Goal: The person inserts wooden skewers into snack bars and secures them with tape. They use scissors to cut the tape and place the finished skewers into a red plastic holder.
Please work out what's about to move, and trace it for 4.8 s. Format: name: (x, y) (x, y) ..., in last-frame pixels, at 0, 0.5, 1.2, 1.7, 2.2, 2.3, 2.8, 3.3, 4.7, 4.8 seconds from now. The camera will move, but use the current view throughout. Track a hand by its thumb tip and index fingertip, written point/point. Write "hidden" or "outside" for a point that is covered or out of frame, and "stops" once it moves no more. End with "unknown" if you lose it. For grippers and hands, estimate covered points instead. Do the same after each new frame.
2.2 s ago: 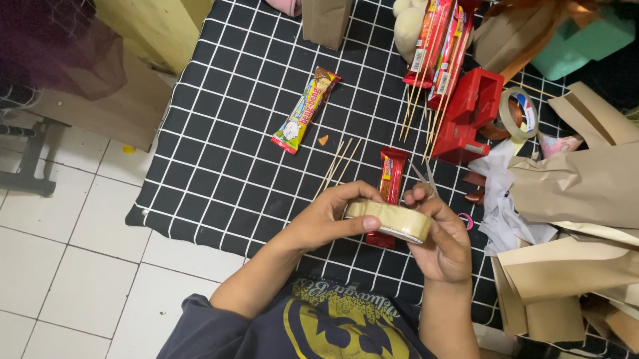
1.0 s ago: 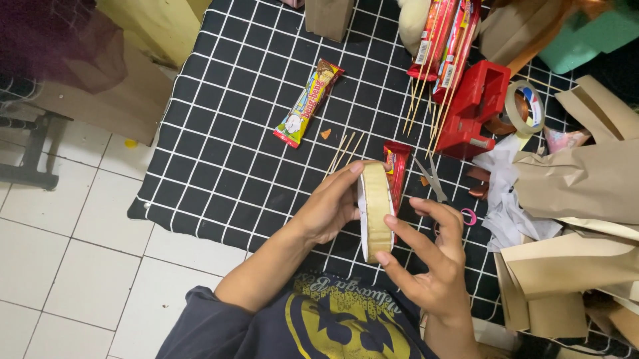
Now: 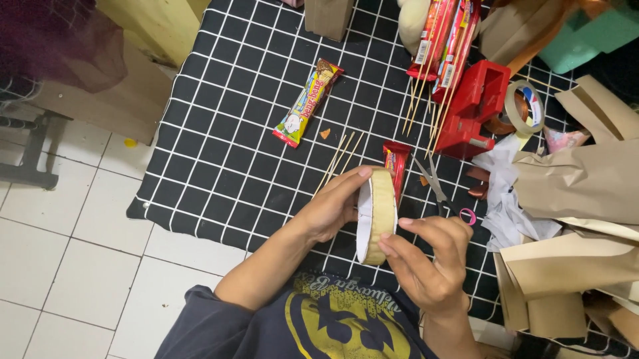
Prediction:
yellowish clear tape roll: (376, 215) (377, 213) (360, 234) (353, 226) (353, 219) (353, 219) (350, 223) (348, 238) (359, 246) (358, 243)
left hand: (368, 170)/(391, 174) (390, 262)/(394, 171) (367, 262)/(385, 204) (352, 261)/(369, 184) (351, 254)/(373, 197) (351, 252)/(374, 198) (367, 250)/(371, 207) (344, 221)/(361, 213) (364, 240)/(396, 199) (373, 240)/(397, 198)
right hand: (381, 241)/(385, 236) (391, 231)/(395, 225) (409, 188)/(410, 192) (407, 181)/(405, 182) (403, 213)/(397, 208) (402, 218)/(396, 216) (412, 235)/(402, 229) (402, 215)/(401, 203) (472, 211)/(469, 205) (448, 228)/(450, 216)

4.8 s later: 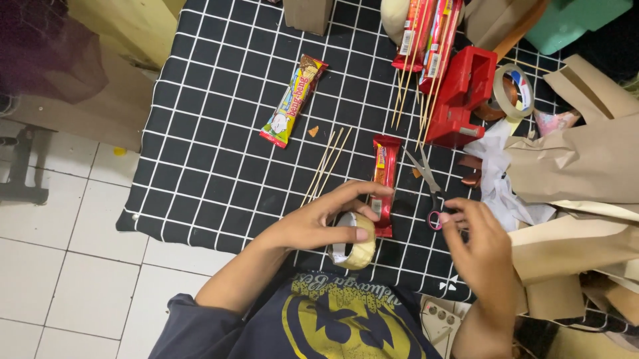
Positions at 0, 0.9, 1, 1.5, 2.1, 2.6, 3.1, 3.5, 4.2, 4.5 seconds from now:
yellowish clear tape roll: (352, 240) (348, 241) (348, 242) (350, 248) (348, 249) (339, 256) (313, 240) (278, 204) (277, 173) (278, 180)
scissors with pink and black handles: (434, 190) (424, 251) (420, 261) (406, 257) (405, 256) (429, 229) (435, 196) (431, 189) stops
pair of wooden skewers: (324, 175) (324, 175) (324, 175) (324, 175) (324, 175) (324, 175) (324, 175) (324, 175) (326, 181) (345, 184)
piece of clear tape: hidden hidden hidden hidden hidden (359, 187) (290, 169) (202, 112) (208, 109) (197, 119)
left hand: (367, 237)/(389, 192) (361, 252)/(384, 188) (361, 254)/(386, 190) (363, 264)/(392, 199) (358, 268)/(390, 191) (338, 284)/(353, 175) (292, 251)/(284, 152) (242, 217)/(193, 105) (247, 191)/(183, 103) (241, 184)/(173, 109)
right hand: (443, 218)/(444, 205) (446, 285)/(427, 250) (443, 289)/(419, 258) (432, 280)/(407, 256) (427, 283)/(406, 253) (437, 273)/(431, 229) (431, 223)/(448, 197) (405, 212)/(412, 188) (322, 224)/(312, 219) (328, 235)/(332, 231)

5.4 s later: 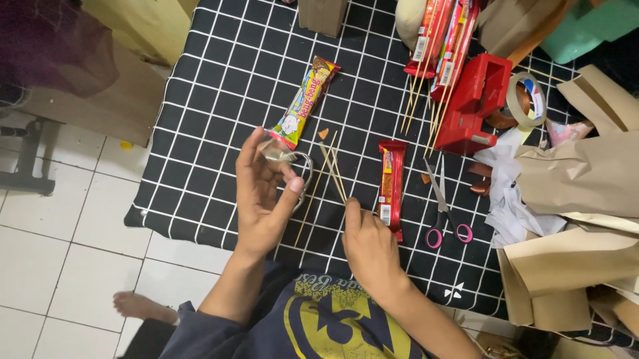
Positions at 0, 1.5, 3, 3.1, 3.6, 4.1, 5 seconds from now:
pair of wooden skewers: (340, 187) (394, 230) stops
left hand: (300, 180)/(256, 130) (394, 207)/(367, 147) (392, 204)/(373, 147) (392, 205)/(373, 148) (393, 206)/(374, 148) (393, 207)/(375, 147) (398, 209)/(370, 144)
right hand: (355, 227)/(351, 205) (390, 265)/(401, 222) (392, 253)/(397, 223) (391, 254)/(395, 223) (390, 253)/(394, 223) (388, 251)/(387, 225) (402, 249)/(404, 217)

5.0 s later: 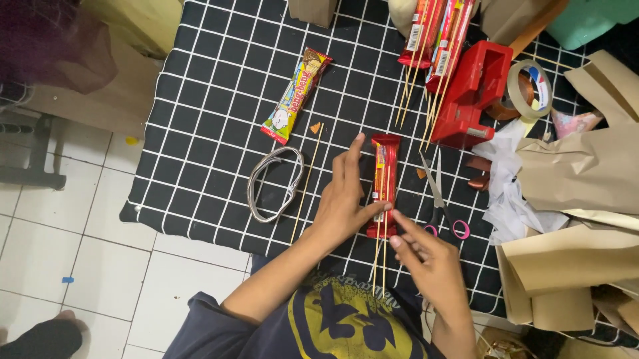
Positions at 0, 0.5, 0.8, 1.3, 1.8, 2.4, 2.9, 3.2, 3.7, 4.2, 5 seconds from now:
red wrapped snack bar: (383, 185) (383, 185) (383, 185) (383, 185) (383, 185) (385, 184) (386, 183) (387, 183) (387, 184) (385, 186) (385, 157)
pair of wooden skewers: (381, 225) (385, 228) (384, 226) (383, 226) (384, 226) (380, 223) (378, 223) (374, 223) (378, 224) (374, 229) (383, 200)
piece of clear tape: hidden (379, 144) (379, 140) (396, 164) (388, 171) (387, 171) (389, 172) hidden hidden hidden hidden
left hand: (391, 203)/(360, 137) (392, 205)/(360, 135) (392, 205)/(360, 135) (390, 205)/(354, 136) (391, 204)/(363, 137) (390, 205)/(378, 169) (390, 205)/(376, 172) (388, 204)/(374, 177) (388, 201)/(384, 172) (386, 202)/(386, 175) (378, 188)/(386, 155)
right hand: (395, 244)/(398, 212) (399, 143)/(387, 147) (392, 142)/(393, 143) (402, 163)/(405, 164) (388, 169)/(399, 172) (398, 170)/(396, 175) (402, 170)/(402, 178) (419, 179)/(423, 171) (406, 190)/(399, 167) (401, 194)/(384, 179) (390, 181)/(397, 155)

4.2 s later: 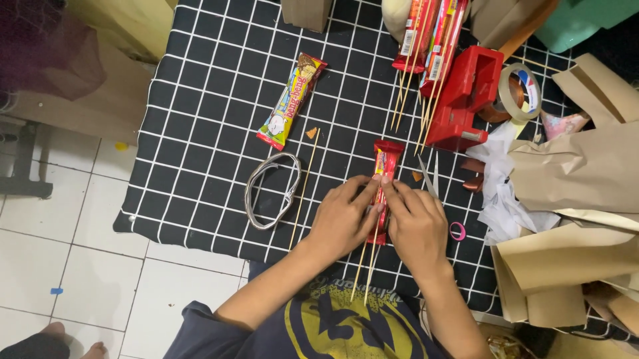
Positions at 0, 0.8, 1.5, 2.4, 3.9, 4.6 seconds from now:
yellowish clear tape roll: (273, 190) (273, 190) (273, 190) (276, 171) (364, 201) (371, 212)
red wrapped snack bar: (381, 191) (381, 164) stops
pair of wooden skewers: (371, 234) (380, 206) (376, 203) (378, 213) stops
left hand: (383, 207)/(382, 180) (374, 193)/(381, 160) (374, 194)/(378, 167) (282, 196)/(274, 152) (361, 229)/(367, 181) (362, 236)/(374, 193)
right hand: (396, 198)/(380, 184) (385, 186)/(392, 160) (386, 192)/(384, 178) (412, 193)/(415, 177) (384, 219)/(386, 195) (392, 227)/(411, 184)

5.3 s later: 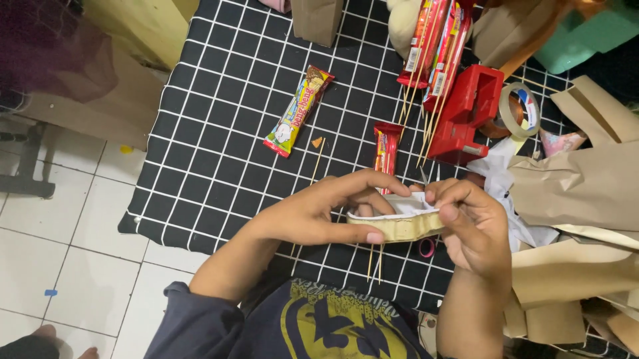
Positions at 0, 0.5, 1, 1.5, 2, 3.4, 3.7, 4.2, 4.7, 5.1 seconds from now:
yellowish clear tape roll: (397, 218) (432, 186) (451, 182) (449, 187) (473, 195) (480, 165) (483, 168) (472, 174) (446, 208) (447, 200)
left hand: (384, 240)/(409, 193) (436, 217)/(489, 155) (425, 198)/(475, 146) (446, 203)/(489, 159) (443, 195)/(481, 160) (444, 156)/(443, 155) (435, 154)/(435, 156) (427, 137)/(429, 141) (424, 174)/(422, 174) (414, 163)/(411, 166)
right hand: (441, 208)/(439, 212) (455, 177)/(462, 197) (503, 158)/(483, 181) (520, 164)/(473, 178) (547, 182)/(511, 202) (473, 216)/(482, 214) (469, 209)/(482, 206) (510, 209)/(476, 183) (459, 255)/(446, 237) (453, 245)/(445, 231)

